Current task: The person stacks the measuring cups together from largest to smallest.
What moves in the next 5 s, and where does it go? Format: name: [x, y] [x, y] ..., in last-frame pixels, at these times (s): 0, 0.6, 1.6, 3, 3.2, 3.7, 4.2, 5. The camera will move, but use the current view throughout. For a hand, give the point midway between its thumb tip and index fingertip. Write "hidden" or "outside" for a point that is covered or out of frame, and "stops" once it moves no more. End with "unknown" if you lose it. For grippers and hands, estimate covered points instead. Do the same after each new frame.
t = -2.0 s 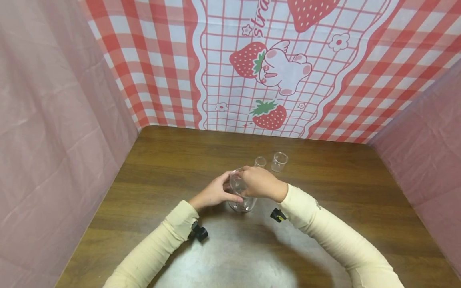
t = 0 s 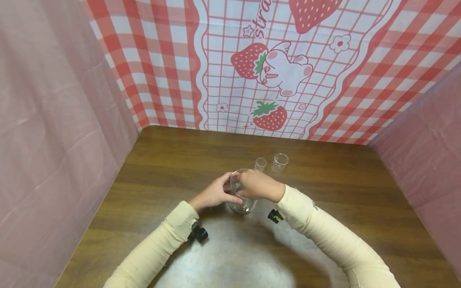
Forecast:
right hand: [241, 188] [240, 183] [244, 176] [253, 167] [253, 167] [255, 163] [257, 160] [262, 157]

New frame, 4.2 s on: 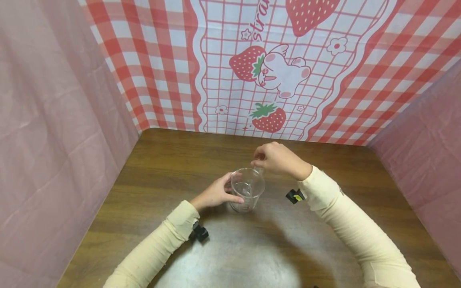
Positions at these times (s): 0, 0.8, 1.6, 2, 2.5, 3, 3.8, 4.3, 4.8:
right hand: [256, 162] [260, 158] [265, 154] [269, 150] [273, 148] [274, 150] [277, 151] [279, 151] [282, 151]

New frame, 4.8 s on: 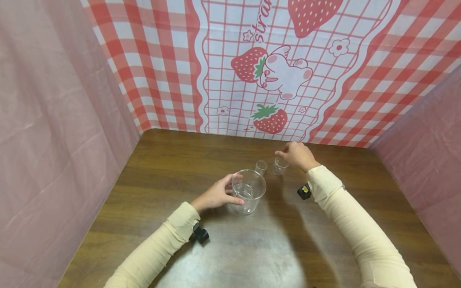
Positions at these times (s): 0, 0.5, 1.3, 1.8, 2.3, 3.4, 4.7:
right hand: [283, 153] [285, 155] [283, 158] [283, 159] [284, 159] stops

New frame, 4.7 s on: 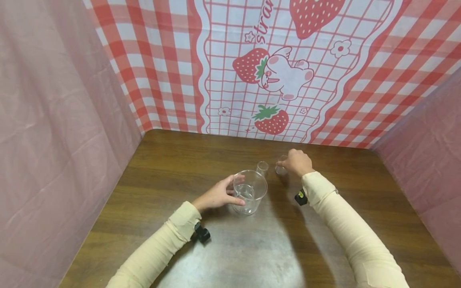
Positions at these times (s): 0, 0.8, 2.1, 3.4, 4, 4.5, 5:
small clear glass measuring cup: [282, 166] [283, 164] [281, 161] [279, 158] [281, 153] [278, 152] [276, 152]
right hand: [287, 163] [287, 162] [284, 157] [282, 154] [284, 148] [280, 147] [278, 148]

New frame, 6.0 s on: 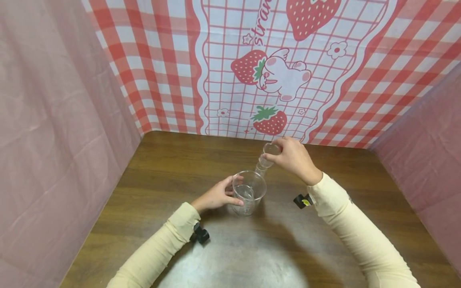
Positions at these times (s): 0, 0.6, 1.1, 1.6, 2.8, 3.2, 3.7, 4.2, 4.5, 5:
small clear glass measuring cup: [269, 155] [266, 158] [264, 160] [262, 161] [255, 169] [253, 173] [251, 177] [249, 180] [248, 182] [247, 185]
right hand: [271, 151] [268, 154] [266, 156] [263, 158] [257, 165] [255, 169] [252, 173] [250, 177] [249, 180] [247, 183]

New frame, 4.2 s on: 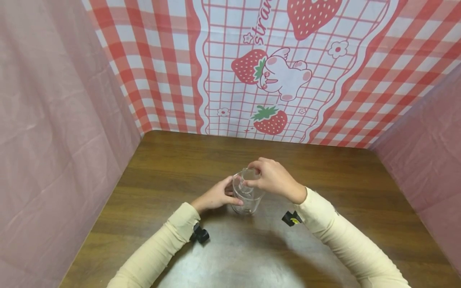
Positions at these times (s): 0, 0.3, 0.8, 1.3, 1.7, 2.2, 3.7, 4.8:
small clear glass measuring cup: [249, 180] [248, 182] [247, 185] [247, 186] [247, 188] [246, 190] [245, 193] [244, 196]
right hand: [250, 177] [249, 180] [248, 183] [248, 183] [248, 185] [246, 186] [242, 187] [244, 190]

